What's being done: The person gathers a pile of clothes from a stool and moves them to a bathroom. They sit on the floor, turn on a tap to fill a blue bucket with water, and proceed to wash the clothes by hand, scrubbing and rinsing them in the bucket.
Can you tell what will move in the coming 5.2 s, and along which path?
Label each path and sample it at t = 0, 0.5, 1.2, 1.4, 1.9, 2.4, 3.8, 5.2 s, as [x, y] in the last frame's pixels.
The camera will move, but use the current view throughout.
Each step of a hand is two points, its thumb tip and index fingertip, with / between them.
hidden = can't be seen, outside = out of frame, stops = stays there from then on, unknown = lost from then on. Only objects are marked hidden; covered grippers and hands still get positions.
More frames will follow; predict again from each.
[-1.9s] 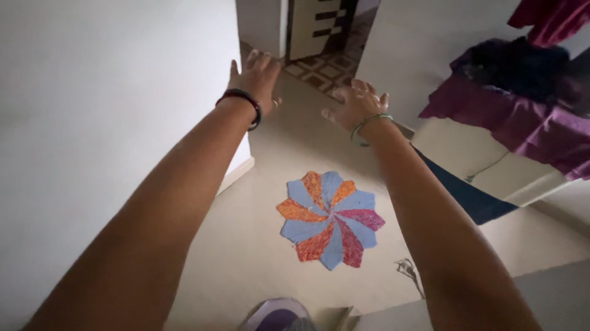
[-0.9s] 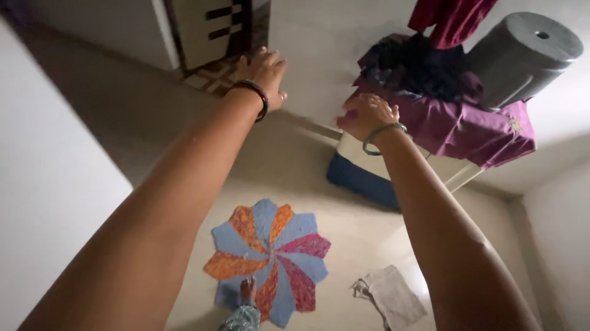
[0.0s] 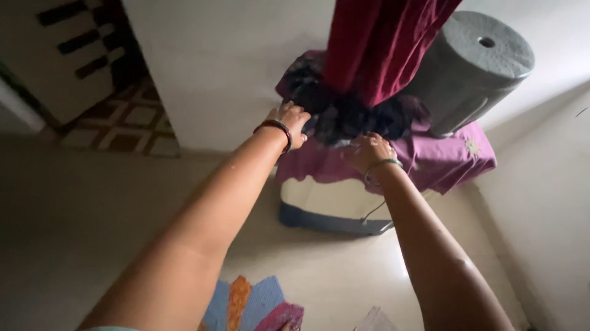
bundle of dark blue and floral clothes: [346, 112] [344, 123] [331, 131] [323, 125] [323, 124] [350, 139] [515, 270] hidden
left hand: [304, 138]/[304, 119] [324, 130]/[324, 113] [324, 122]/[319, 115] [343, 140]/[341, 134] [343, 140]/[349, 136] [368, 125]/[359, 74] [588, 205]/[587, 208] outside
right hand: [342, 154]/[351, 142] [346, 140]/[356, 117] [344, 126]/[352, 125] [341, 119]/[354, 124] [351, 128]/[353, 138] [392, 130]/[402, 127] [574, 254]/outside unknown

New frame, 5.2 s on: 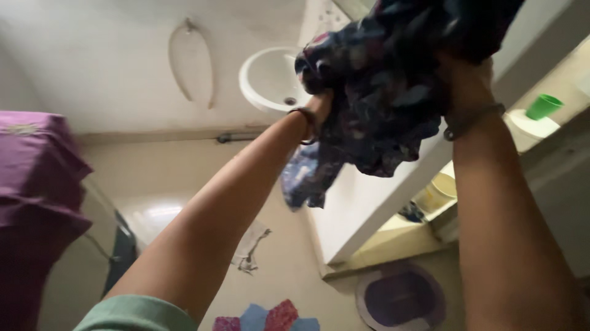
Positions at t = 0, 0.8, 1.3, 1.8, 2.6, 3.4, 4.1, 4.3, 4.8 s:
bundle of dark blue and floral clothes: [387, 92] [550, 176] [558, 176] [547, 143] [486, 75] [438, 22] [467, 16] [473, 15] [488, 11]
left hand: [335, 88]/[351, 100] [491, 169]/[491, 171] [526, 135]/[523, 138] [522, 113]/[518, 117] [470, 46]/[468, 51] [429, 4]/[433, 10] outside/[464, 5] outside/[471, 6] outside
right hand: [434, 49]/[445, 27] outside outside [576, 140]/[587, 135] [501, 69]/[515, 58] [442, 11]/[459, 3] [476, 4]/outside [483, 3]/outside [498, 2]/outside

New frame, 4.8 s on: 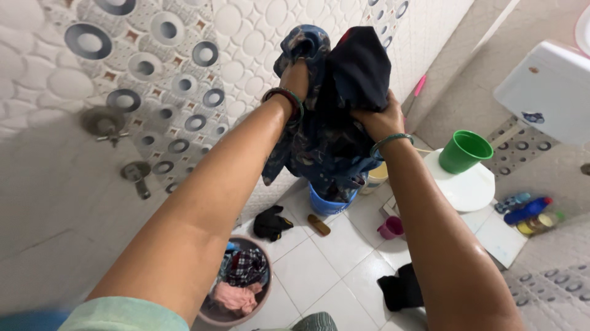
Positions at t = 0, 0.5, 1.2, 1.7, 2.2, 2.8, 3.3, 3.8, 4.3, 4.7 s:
bundle of dark blue and floral clothes: [330, 112] [344, 95] [318, 137] [293, 166] [325, 200] [338, 280] stops
left hand: [300, 56]/[308, 59] [322, 47]/[317, 55] [300, 91]/[294, 90] [280, 127]/[271, 131] [313, 180]/[306, 186] [380, 188]/[367, 183] [422, 187]/[414, 183] [484, 166]/[495, 147] [522, 205]/[547, 196] [490, 250]/[509, 244]
right hand: [353, 112]/[373, 89] [370, 88]/[380, 69] [338, 119]/[343, 108] [313, 154]/[319, 139] [342, 191]/[342, 186] [403, 214]/[403, 207] [448, 213]/[450, 213] [493, 195]/[518, 192] [519, 226]/[549, 225] [487, 262]/[507, 263]

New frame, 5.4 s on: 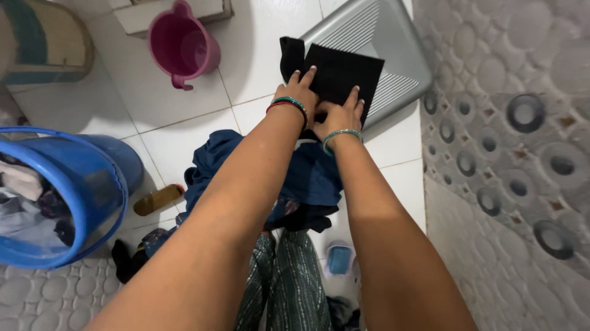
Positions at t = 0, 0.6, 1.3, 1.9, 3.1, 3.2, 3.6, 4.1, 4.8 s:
black garment: [334, 81] [301, 133] [241, 178] [111, 243] outside outside outside outside outside
left hand: [311, 124]/[312, 102] [274, 161]/[277, 145] [200, 250]/[192, 234] outside outside outside outside outside outside
right hand: [311, 128]/[317, 109] [265, 178]/[288, 164] [197, 262]/[224, 244] outside outside outside outside outside outside

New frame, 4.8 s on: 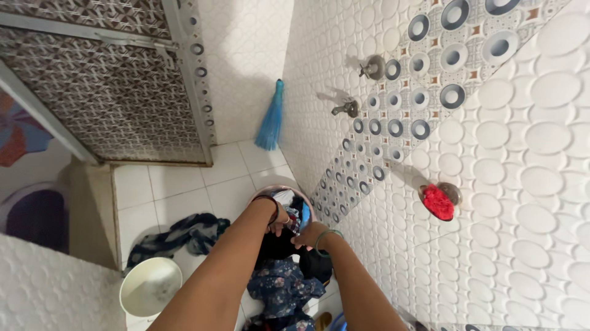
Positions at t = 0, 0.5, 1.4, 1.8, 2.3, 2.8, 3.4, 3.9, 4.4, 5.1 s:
black garment: [279, 245] [277, 242] [275, 248] [286, 251] [292, 253] [273, 271] stops
left hand: [291, 224]/[278, 235] [283, 224]/[273, 229] [266, 218]/[255, 221] [279, 222]/[271, 212] [301, 231]/[286, 226] [292, 240]/[283, 239] [252, 270]/[247, 266] [270, 242]/[269, 224] [268, 248]/[271, 232] [264, 251]/[266, 242]
right hand: [292, 241]/[301, 248] [287, 241]/[296, 247] [272, 238]/[285, 244] [279, 243]/[292, 247] [294, 251]/[304, 255] [302, 265]/[311, 256] [294, 324]/[301, 314] [294, 274]/[310, 259] [276, 255]/[283, 238] [278, 254]/[280, 246]

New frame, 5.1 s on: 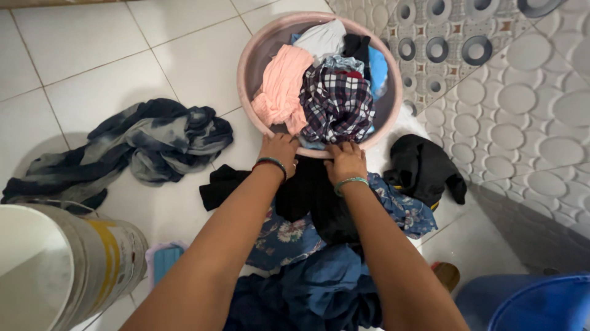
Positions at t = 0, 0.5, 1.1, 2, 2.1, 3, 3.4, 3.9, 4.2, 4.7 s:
left hand: [295, 162]/[296, 142] [298, 155]/[300, 144] [296, 159]/[303, 145] [355, 230]/[373, 207] [366, 246]/[384, 219] outside outside outside outside outside
right hand: [326, 164]/[328, 147] [327, 160]/[329, 146] [328, 172]/[332, 153] [427, 311]/[426, 277] [436, 330]/[436, 295] outside outside outside outside outside

